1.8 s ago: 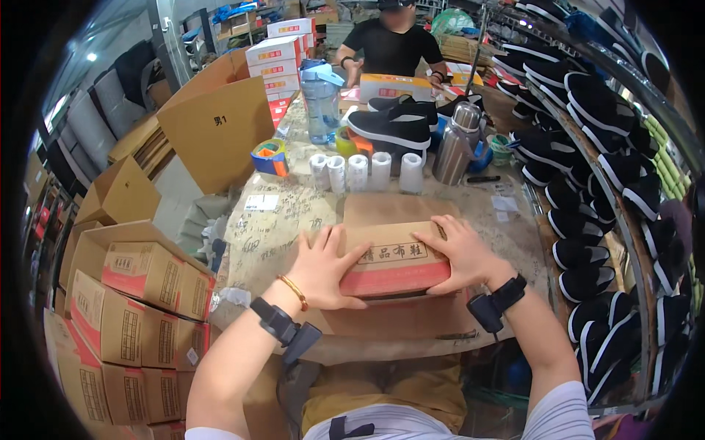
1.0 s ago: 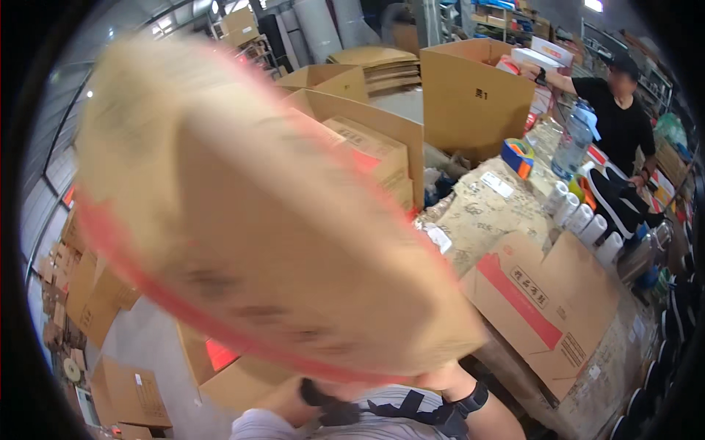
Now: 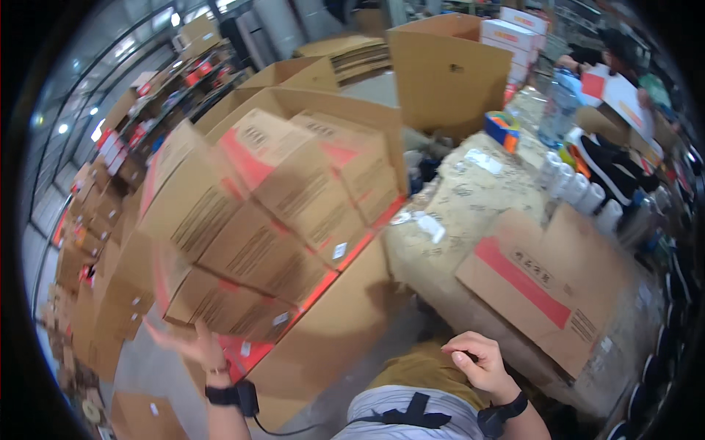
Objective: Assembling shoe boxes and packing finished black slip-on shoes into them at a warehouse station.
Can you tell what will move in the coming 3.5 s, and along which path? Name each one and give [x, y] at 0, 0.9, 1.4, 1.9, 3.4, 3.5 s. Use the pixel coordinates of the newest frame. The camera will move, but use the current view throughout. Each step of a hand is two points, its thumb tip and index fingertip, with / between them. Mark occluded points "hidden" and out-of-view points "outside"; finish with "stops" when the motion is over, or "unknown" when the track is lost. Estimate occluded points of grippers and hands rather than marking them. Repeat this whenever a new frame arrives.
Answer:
brown shoe box with red stripe: [545, 284] [563, 278] [578, 265] [574, 278] [585, 300] [584, 300]
left hand: [190, 314]/[163, 306] [448, 260]/[456, 215] [524, 202]/[523, 188] [525, 267]/[540, 189] [537, 289]/[559, 260] [538, 290]/[560, 262]
right hand: [454, 353]/[449, 349] [570, 347]/[591, 324] [599, 285]/[599, 275] [657, 286]/[651, 281] unknown

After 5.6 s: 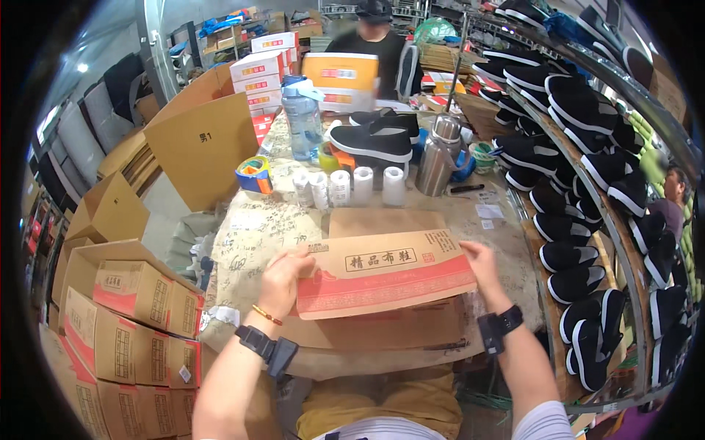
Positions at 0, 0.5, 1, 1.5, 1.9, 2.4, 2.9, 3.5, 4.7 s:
brown shoe box with red stripe: [386, 273] [385, 270] [397, 284] [59, 334] hidden [72, 335] stops
brown shoe box with red stripe: [386, 328] [386, 328] [386, 328] [386, 328] [386, 328] [386, 328] [348, 289] [373, 277] [374, 291]
left hand: [304, 267]/[304, 253] [352, 306]/[358, 249] [350, 332]/[368, 320] [113, 372]/[90, 342] [80, 349]/[54, 328] [272, 347]/[251, 321] [283, 353]/[236, 315] [265, 243]/[272, 241] [307, 286]/[280, 237]
right hand: [453, 251]/[457, 240] [433, 297]/[413, 250] [470, 295]/[463, 269] [304, 347]/[282, 306] [361, 343]/[349, 337] [454, 318]/[464, 301] [425, 344]/[449, 307] [411, 320]/[412, 286] [355, 306]/[365, 298]

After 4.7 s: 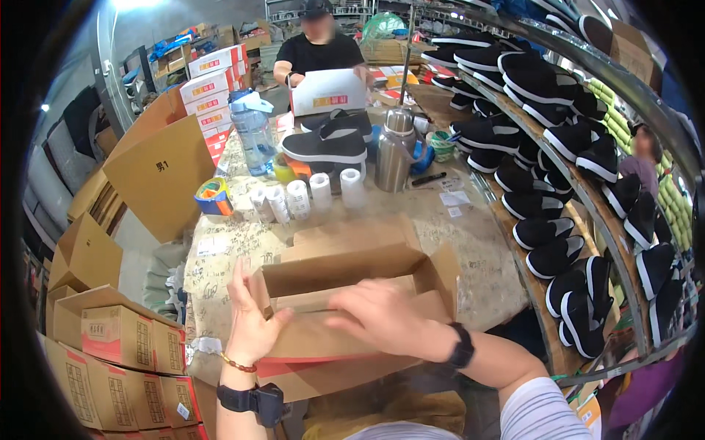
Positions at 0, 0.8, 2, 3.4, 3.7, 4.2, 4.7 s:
brown shoe box with red stripe: [347, 302] [351, 317] [338, 270] [331, 276] [351, 256] [350, 277] [354, 281]
black slip-on shoe: [580, 323] [580, 323] [586, 290] [313, 342] [313, 342] hidden hidden
black slip-on shoe: [598, 286] [598, 286] [606, 261] [373, 230] [350, 260] hidden hidden
left hand: [281, 306]/[246, 261] [295, 322]/[278, 268] [325, 325]/[332, 302] [260, 291]/[262, 258] [305, 290]/[273, 249] [277, 308]/[285, 275] [337, 332]/[322, 273]
right hand: [329, 321]/[339, 311] [394, 299]/[393, 252] [608, 291]/[607, 293] [383, 230]/[382, 198] [426, 224]/[425, 213] [412, 272]/[391, 235] [395, 283]/[388, 241]

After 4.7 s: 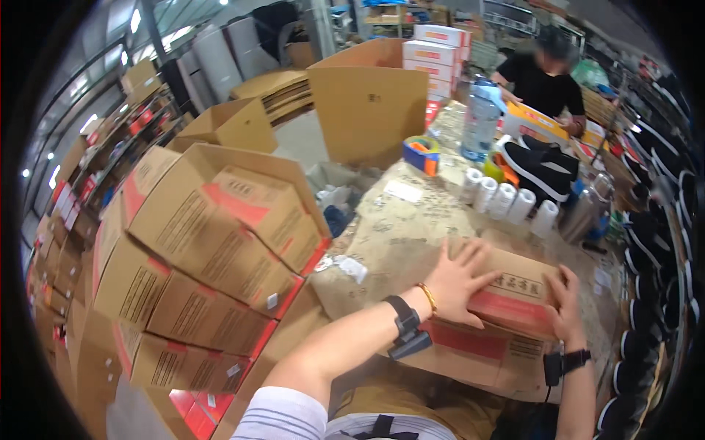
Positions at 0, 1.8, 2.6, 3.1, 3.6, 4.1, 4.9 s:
brown shoe box with red stripe: [509, 291] [187, 155] [136, 166] stops
brown shoe box with red stripe: [479, 352] [479, 352] [473, 309] [486, 294] [515, 326] [466, 322] [441, 287]
left hand: [475, 323]/[498, 269] [252, 289]/[249, 291] [347, 321]/[333, 279] [386, 321]/[379, 289] [436, 389]/[456, 313] [372, 302]/[375, 266] [334, 293]/[340, 269]
right hand: [540, 312]/[553, 276] [437, 345]/[443, 301] [523, 369]/[543, 351] [520, 360]/[542, 342] [596, 371]/[594, 334] [483, 408]/[499, 387] [477, 290]/[497, 294]

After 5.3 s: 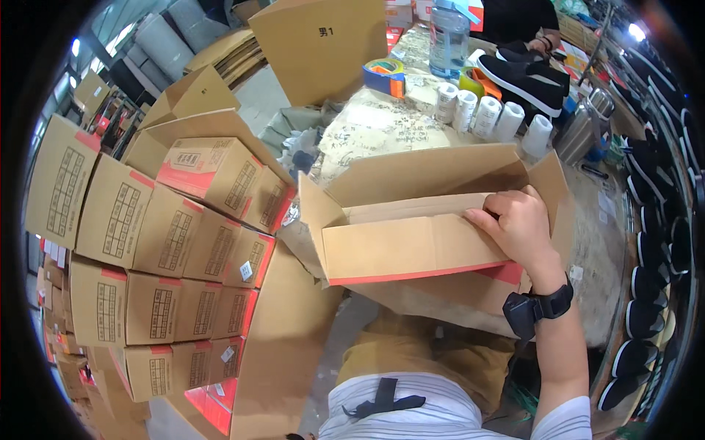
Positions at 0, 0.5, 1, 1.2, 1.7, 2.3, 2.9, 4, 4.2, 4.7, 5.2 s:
brown shoe box with red stripe: [424, 220] [420, 226] [426, 223] [414, 222] [432, 220] [509, 212] [506, 237] [541, 215] [530, 192] [537, 224] [520, 211]
black slip-on shoe: [657, 293] [657, 293] [657, 293] [657, 293] [657, 293] [657, 293] [657, 293] [622, 305] [617, 296] [580, 229] [506, 253]
black slip-on shoe: [651, 321] [651, 321] [651, 321] [651, 321] [651, 321] [651, 321] [651, 321] [646, 310] [648, 322] [629, 310] [515, 216]
left hand: [322, 428]/[326, 429] [328, 420]/[333, 418] [304, 403]/[315, 402] [301, 426]/[300, 429] [255, 374]/[270, 364] [449, 138]/[425, 102] [443, 197]/[453, 155] [505, 237]/[524, 213] [504, 245]/[523, 235] [514, 245]/[547, 227] [456, 206]/[440, 138]
right hand: [467, 215]/[490, 218] [463, 222]/[489, 224] [474, 218]/[495, 220] [463, 216]/[483, 218] [472, 215]/[495, 225] [522, 228]/[532, 237] [547, 247]/[561, 210] [653, 297]/[650, 291] [636, 296]/[634, 284] [617, 305]/[613, 277] [593, 228]/[593, 218]

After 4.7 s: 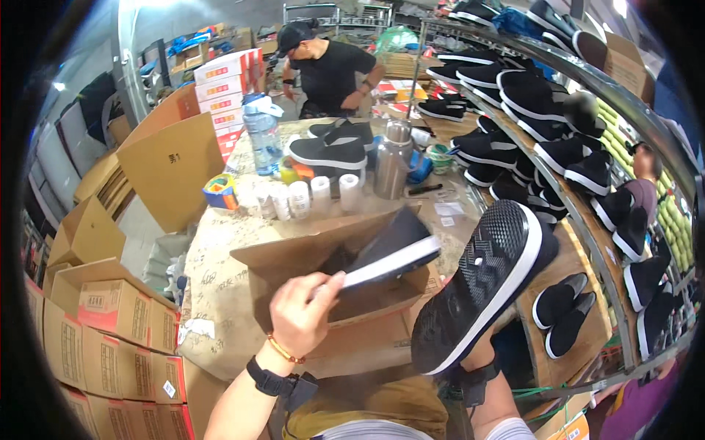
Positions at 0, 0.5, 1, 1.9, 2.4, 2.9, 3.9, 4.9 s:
brown shoe box with red stripe: [336, 275] [340, 268] [341, 294] [314, 251] hidden hidden hidden hidden
brown shoe box with red stripe: [363, 346] [363, 346] [363, 346] [363, 346] [363, 346] [363, 346] [345, 279] [367, 282]
black slip-on shoe: [380, 258] [344, 304] hidden hidden hidden hidden hidden hidden
black slip-on shoe: [485, 286] [338, 273] hidden hidden hidden hidden hidden hidden
left hand: [330, 298]/[340, 274] [289, 286]/[256, 241] [306, 330]/[305, 298] [297, 373]/[188, 342] unknown
right hand: [464, 292]/[449, 273] [424, 243]/[423, 235] [411, 309]/[384, 264] [411, 292]/[383, 282] [276, 350]/[272, 350] [381, 335]/[380, 335] [405, 334]/[429, 297] [370, 283]/[367, 270]

